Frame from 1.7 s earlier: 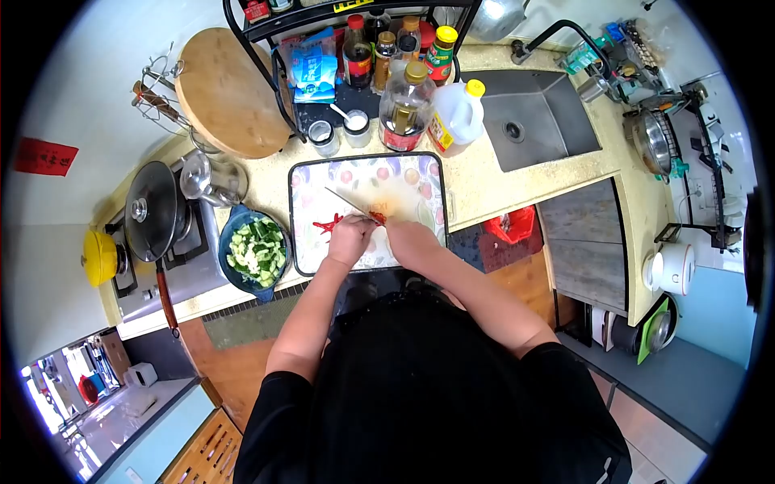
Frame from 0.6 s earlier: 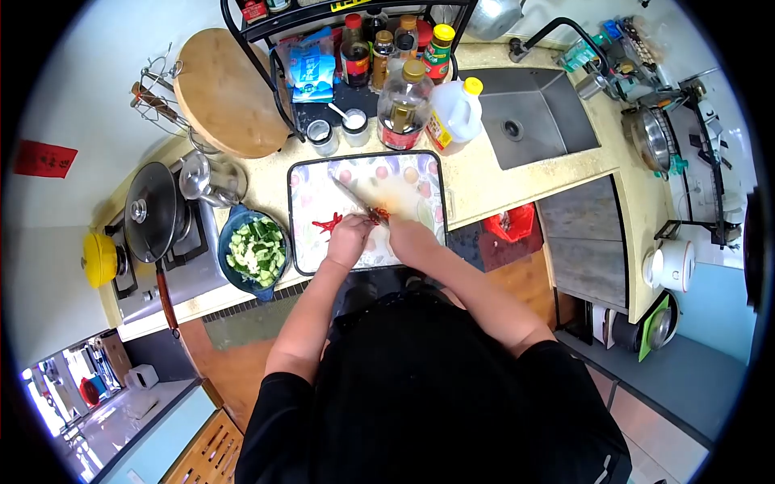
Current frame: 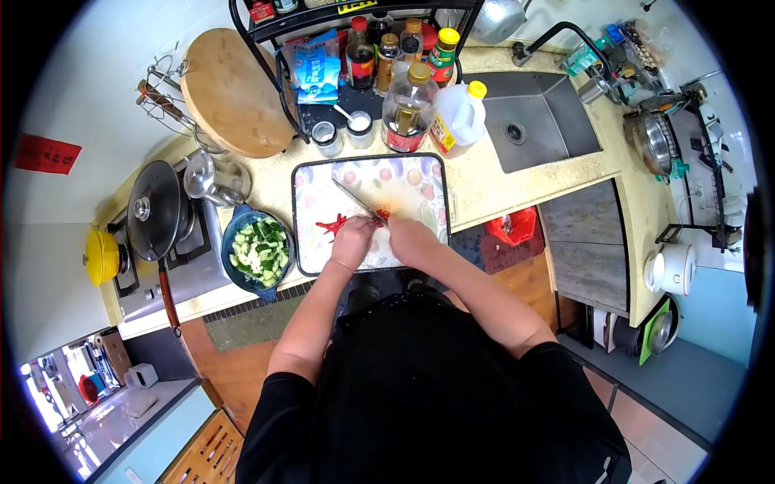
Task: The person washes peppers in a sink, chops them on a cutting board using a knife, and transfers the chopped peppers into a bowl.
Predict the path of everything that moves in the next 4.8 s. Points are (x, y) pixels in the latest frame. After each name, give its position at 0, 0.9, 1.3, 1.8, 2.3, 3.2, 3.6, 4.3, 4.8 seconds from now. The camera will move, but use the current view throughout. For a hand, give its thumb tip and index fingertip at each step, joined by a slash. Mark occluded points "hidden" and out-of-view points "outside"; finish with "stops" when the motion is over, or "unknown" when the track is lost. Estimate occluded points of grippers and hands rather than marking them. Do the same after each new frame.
bunch of whole red chili peppers: (332, 225) (332, 225) (332, 225) (332, 225) (332, 225) (332, 225) (332, 225) (340, 222) (360, 223)
left hand: (373, 230)/(375, 225) (370, 233)/(375, 225) (369, 231)/(373, 226) (367, 233)/(372, 226) (367, 233)/(372, 226) (366, 234)/(373, 228) (364, 237)/(371, 228) (342, 226)/(336, 222) (361, 230)/(360, 227)
right hand: (397, 233)/(398, 233) (396, 236)/(396, 234) (395, 236)/(394, 235) (392, 236)/(392, 235) (390, 237)/(392, 234) (386, 236)/(389, 234) (385, 238)/(387, 236) (381, 235)/(386, 230) (386, 240)/(392, 236)

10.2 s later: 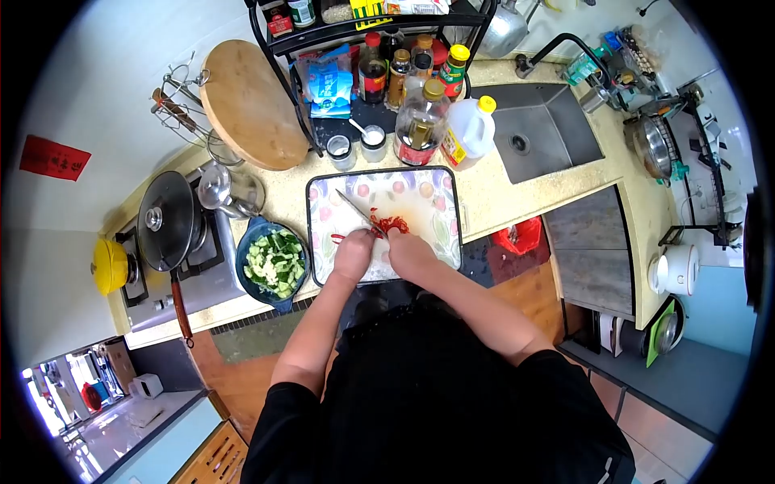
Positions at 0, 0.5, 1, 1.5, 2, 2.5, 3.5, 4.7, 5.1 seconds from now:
bunch of whole red chili peppers: (339, 237) (340, 237) (340, 238) (339, 239) (349, 242) (363, 236) (373, 237) stops
left hand: (370, 243)/(373, 239) (371, 244)/(375, 237) (372, 246)/(377, 239) (370, 247)/(376, 240) (342, 241)/(350, 228) (358, 244)/(359, 238) (370, 242)/(368, 242) stops

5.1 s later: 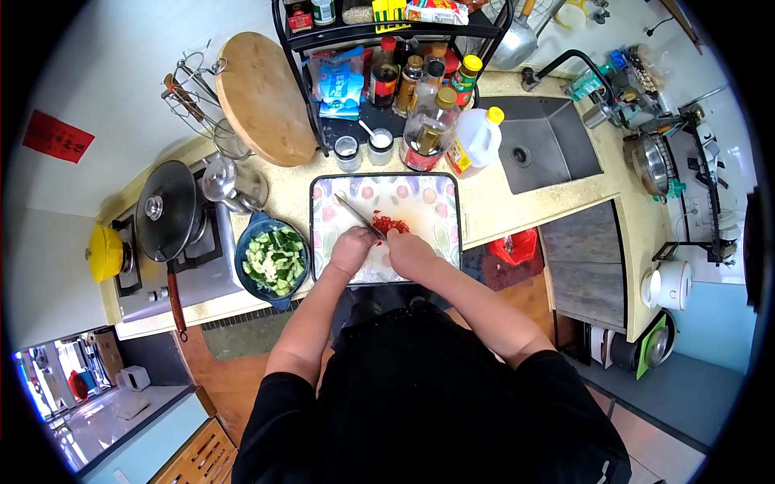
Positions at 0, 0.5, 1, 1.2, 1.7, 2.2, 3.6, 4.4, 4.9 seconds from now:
kitchen knife: (363, 219) (368, 218) (358, 220) (365, 217) (360, 218) (359, 220) (381, 202) (367, 220) (387, 199)
left hand: (374, 242)/(375, 240) (371, 243)/(372, 238) (367, 246)/(374, 241) (369, 247)/(376, 241) (368, 247)/(375, 239) (366, 250)/(373, 243) (373, 262)/(365, 246) (376, 262)/(367, 246) (373, 244)/(367, 231)
right hand: (392, 250)/(397, 245) (392, 246)/(397, 240) (391, 248)/(390, 244) (393, 247)/(395, 239) (387, 250)/(392, 240) (391, 251)/(390, 246) (412, 228)/(413, 222) (401, 242)/(401, 235) (421, 222)/(419, 216)

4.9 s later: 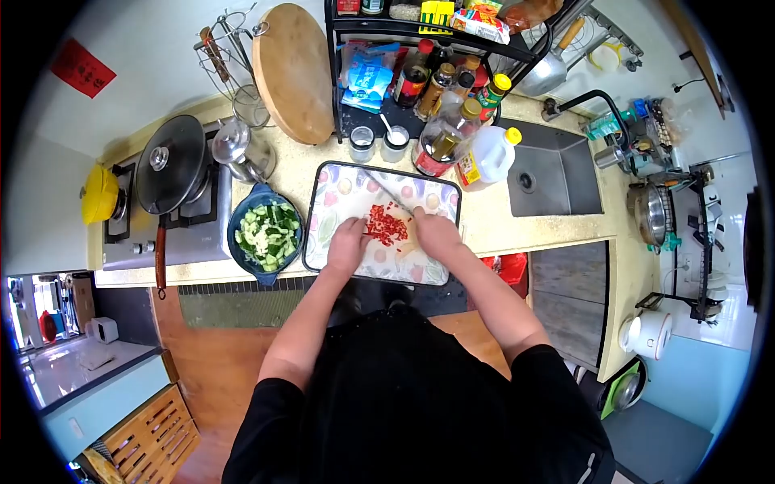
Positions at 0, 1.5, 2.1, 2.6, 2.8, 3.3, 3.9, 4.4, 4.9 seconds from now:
kitchen knife: (392, 196) (387, 245) (377, 235) (381, 227) (377, 225) (378, 215) (382, 212) (381, 224) (377, 237)
left hand: (369, 237)/(366, 223) (369, 241)/(369, 239) (364, 233)/(360, 230) (364, 223)/(361, 220) (364, 223)/(360, 219) (367, 212)/(362, 207) (364, 203)/(369, 199) (364, 218)/(361, 214) (356, 231)/(358, 230)
right hand: (421, 225)/(420, 218) (409, 261)/(411, 259) (404, 245)/(407, 245) (400, 237)/(406, 236) (404, 236)/(405, 235) (397, 226)/(403, 226) (395, 223)/(404, 223) (398, 233)/(402, 234) (399, 250)/(401, 249)

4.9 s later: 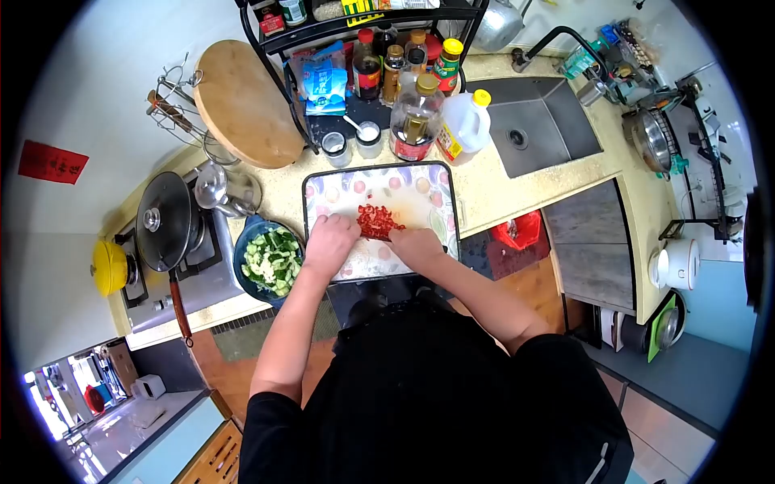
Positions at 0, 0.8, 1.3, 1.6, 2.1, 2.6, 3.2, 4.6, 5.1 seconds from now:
kitchen knife: (373, 237) (395, 234) (383, 224) (381, 220) (386, 212) (381, 208) (383, 213) (369, 228) (392, 220)
left hand: (350, 237)/(352, 235) (375, 233)/(374, 232) (370, 227)/(366, 223) (363, 223)/(365, 220) (369, 214)/(367, 208) (361, 201)/(362, 200) (361, 212)/(362, 210) (353, 233)/(351, 229) (368, 215)/(371, 216)
right hand: (399, 244)/(401, 242) (412, 241)/(423, 240) (410, 230)/(414, 230) (403, 228)/(412, 226) (406, 222)/(411, 220) (397, 215)/(410, 214) (403, 218)/(411, 216) (391, 231)/(400, 228) (401, 230)/(414, 229)

